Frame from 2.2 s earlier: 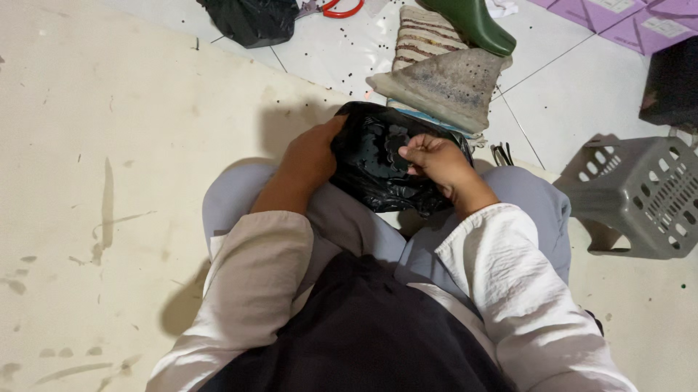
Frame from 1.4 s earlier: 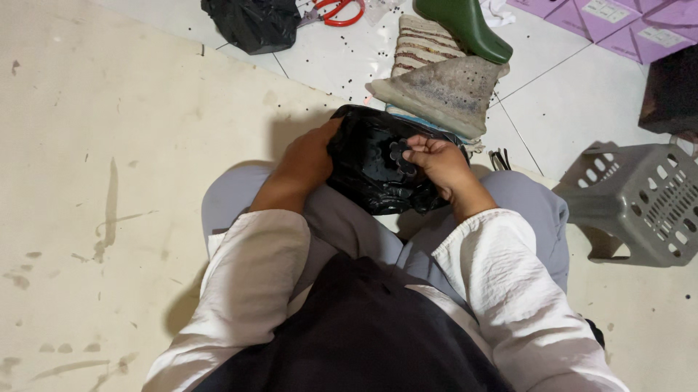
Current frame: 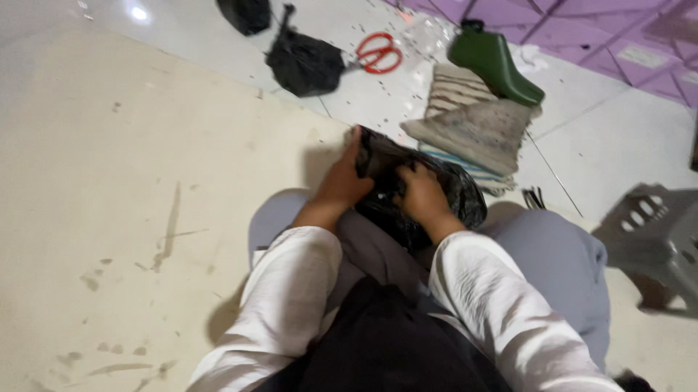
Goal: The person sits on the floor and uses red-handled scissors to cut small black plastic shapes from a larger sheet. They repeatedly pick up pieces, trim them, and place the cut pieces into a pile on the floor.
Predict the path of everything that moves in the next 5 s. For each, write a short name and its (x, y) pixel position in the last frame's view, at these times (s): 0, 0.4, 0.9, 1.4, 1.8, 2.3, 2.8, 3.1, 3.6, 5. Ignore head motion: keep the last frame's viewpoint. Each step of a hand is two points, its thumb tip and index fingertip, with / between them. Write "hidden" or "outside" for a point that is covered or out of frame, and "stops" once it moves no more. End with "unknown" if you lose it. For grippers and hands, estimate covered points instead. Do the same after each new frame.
black plastic bag: (414, 187) (400, 197) (397, 190) (402, 193) (401, 187) (400, 191) (394, 189) (394, 188) (391, 187) (395, 194)
left hand: (368, 184)/(356, 131) (357, 174)/(349, 135) (370, 158)/(364, 141) (372, 174)/(351, 145) (353, 156)/(353, 156) (376, 160)/(381, 170) (367, 152)/(377, 153) (365, 149)/(378, 152) (367, 151)/(377, 153) (350, 169)/(343, 161)
right hand: (399, 198)/(398, 171) (426, 182)/(426, 164) (422, 188)/(420, 161) (426, 191)/(426, 163) (416, 190)/(417, 161) (367, 211)/(408, 168) (401, 200)/(412, 172) (421, 192)/(431, 171) (426, 193)/(425, 170) (394, 224)/(408, 177)

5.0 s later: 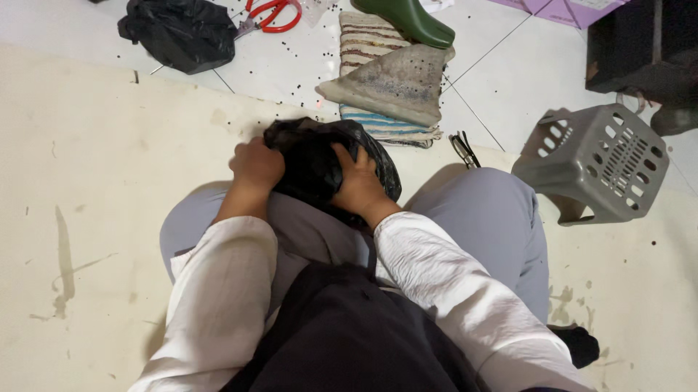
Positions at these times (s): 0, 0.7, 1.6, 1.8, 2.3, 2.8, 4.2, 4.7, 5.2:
black plastic bag: (327, 166) (326, 159) (309, 149) (287, 138) (279, 137) (280, 135) (294, 142) stops
bunch of black flower cutouts: hidden hidden (363, 136) (381, 137) (360, 180) (346, 192) stops
left hand: (272, 148)/(264, 141) (287, 131)/(309, 140) (256, 111)/(266, 113) (217, 103)/(227, 104) (240, 118)/(222, 120) (238, 120)/(242, 124) (260, 110)/(264, 118) stops
right hand: (333, 198)/(336, 144) (323, 189)/(335, 133) (364, 144)/(368, 126) (395, 145)/(386, 131) (366, 185)/(367, 147) (374, 142)/(371, 137) (330, 160)/(331, 140) (341, 157)/(330, 126) (336, 150)/(321, 121)

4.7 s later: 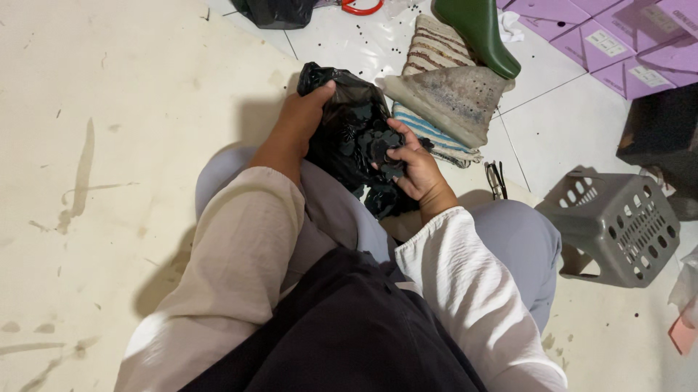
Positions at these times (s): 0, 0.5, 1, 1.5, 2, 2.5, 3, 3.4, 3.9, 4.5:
black plastic bag: (349, 125) (350, 128) (344, 117) (343, 131) (373, 152) (359, 144) (361, 134) (412, 166) (412, 176) (428, 169)
left hand: (331, 84)/(330, 93) (332, 86)/(333, 94) (345, 95)/(347, 102) (319, 86)/(317, 91) (341, 161)/(299, 119) (323, 135)/(316, 133) (346, 134)/(345, 133) (425, 237)/(426, 176) (384, 167)/(382, 150) (425, 170)/(443, 155)
right hand: (390, 154)/(387, 121) (389, 146)/(381, 114) (325, 148)/(336, 119) (369, 155)/(379, 130) (425, 170)/(437, 144) (415, 184)/(430, 160) (420, 182)/(438, 155) (474, 139)/(446, 146) (453, 157)/(448, 150) (431, 169)/(431, 150)

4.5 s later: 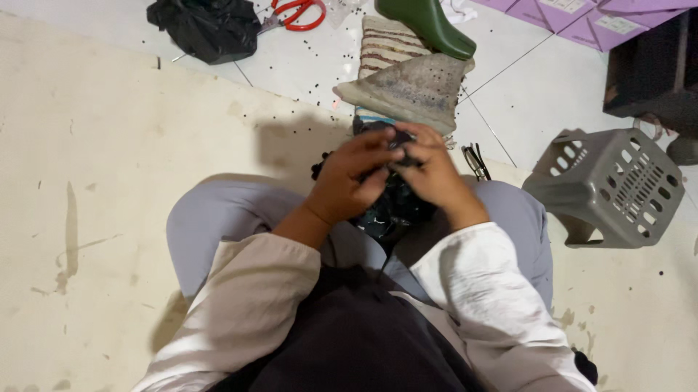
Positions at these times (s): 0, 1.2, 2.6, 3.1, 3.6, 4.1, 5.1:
black plastic bag: (387, 169) (422, 139) (362, 155) (373, 152) (376, 158) (355, 132) (232, 98)
left hand: (380, 171)/(392, 153) (339, 112)/(342, 109) (291, 116)/(305, 127) (319, 132)/(336, 128) (352, 169)/(327, 103) (288, 118)/(291, 104) (192, 114)/(143, 142)
right hand: (396, 167)/(390, 149) (525, 121)/(508, 122) (380, 194)/(389, 147) (408, 152)/(408, 137) (397, 161)/(403, 141) (387, 150)/(401, 141) (367, 204)/(378, 188)

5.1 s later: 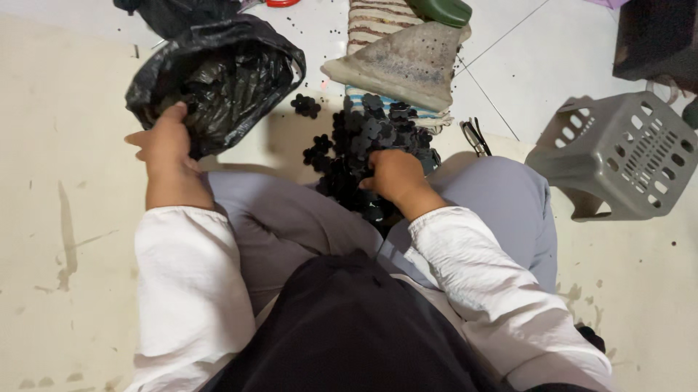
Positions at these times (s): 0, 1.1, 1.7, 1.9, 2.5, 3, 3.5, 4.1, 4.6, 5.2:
black plastic bag: (218, 85) (206, 105) stops
black flower cutout: hidden (383, 124) (375, 102) (376, 98) (370, 97) (372, 115) (374, 107) (369, 118) (374, 117) (375, 121)
black flower cutout: hidden (406, 111) (405, 100) (407, 99) (399, 102) (379, 117) (377, 109) (371, 118) (377, 118) (378, 122)
left hand: (177, 104)/(132, 136) (370, 129)/(369, 118) (366, 119)/(354, 90) (369, 116)/(354, 86) (363, 115)/(355, 90) (366, 117)/(359, 107) (363, 120)/(369, 113) (366, 123)/(368, 116) (367, 123)/(370, 119) (361, 116)/(367, 121)
right hand: (363, 186)/(374, 169) (415, 108)/(410, 101) (417, 112)/(408, 95) (419, 112)/(412, 95) (410, 113)/(405, 93) (384, 116)/(390, 109) (377, 131)/(377, 126) (373, 122)/(375, 113) (387, 116)/(389, 112) (379, 129)/(383, 123)

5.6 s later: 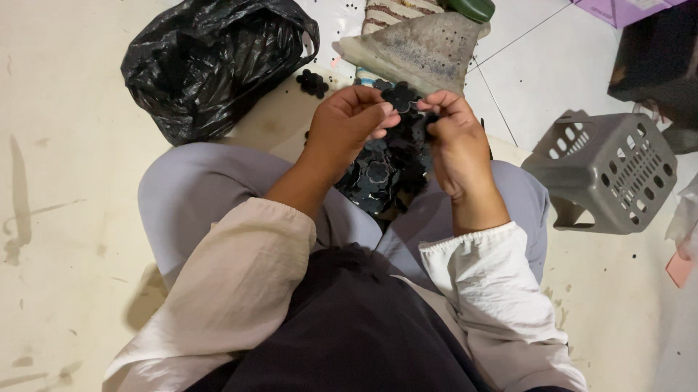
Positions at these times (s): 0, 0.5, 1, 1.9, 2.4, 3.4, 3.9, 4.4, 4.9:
black plastic bag: (216, 69) (216, 69) (216, 69) (216, 69) (228, 50) (220, 75) stops
black flower cutout: (400, 97) (396, 106) (397, 105) (329, 42) hidden hidden hidden hidden hidden
black flower cutout: (428, 120) (419, 102) (401, 106) (334, 64) hidden hidden hidden hidden hidden
left hand: (383, 106)/(381, 99) (384, 110)/(392, 99) (389, 109)/(386, 107) (330, 61)/(322, 45) (221, 40)/(200, 20) (396, 93)/(400, 99) (385, 86)/(392, 98) (389, 100)/(395, 101) (393, 106)/(392, 101)
right hand: (424, 122)/(428, 94) (431, 112)/(442, 88) (415, 112)/(430, 95) (427, 110)/(424, 107) (366, 146)/(360, 129) (419, 102)/(418, 91) (415, 100)/(414, 92) (409, 104)/(410, 92) (419, 104)/(433, 78)

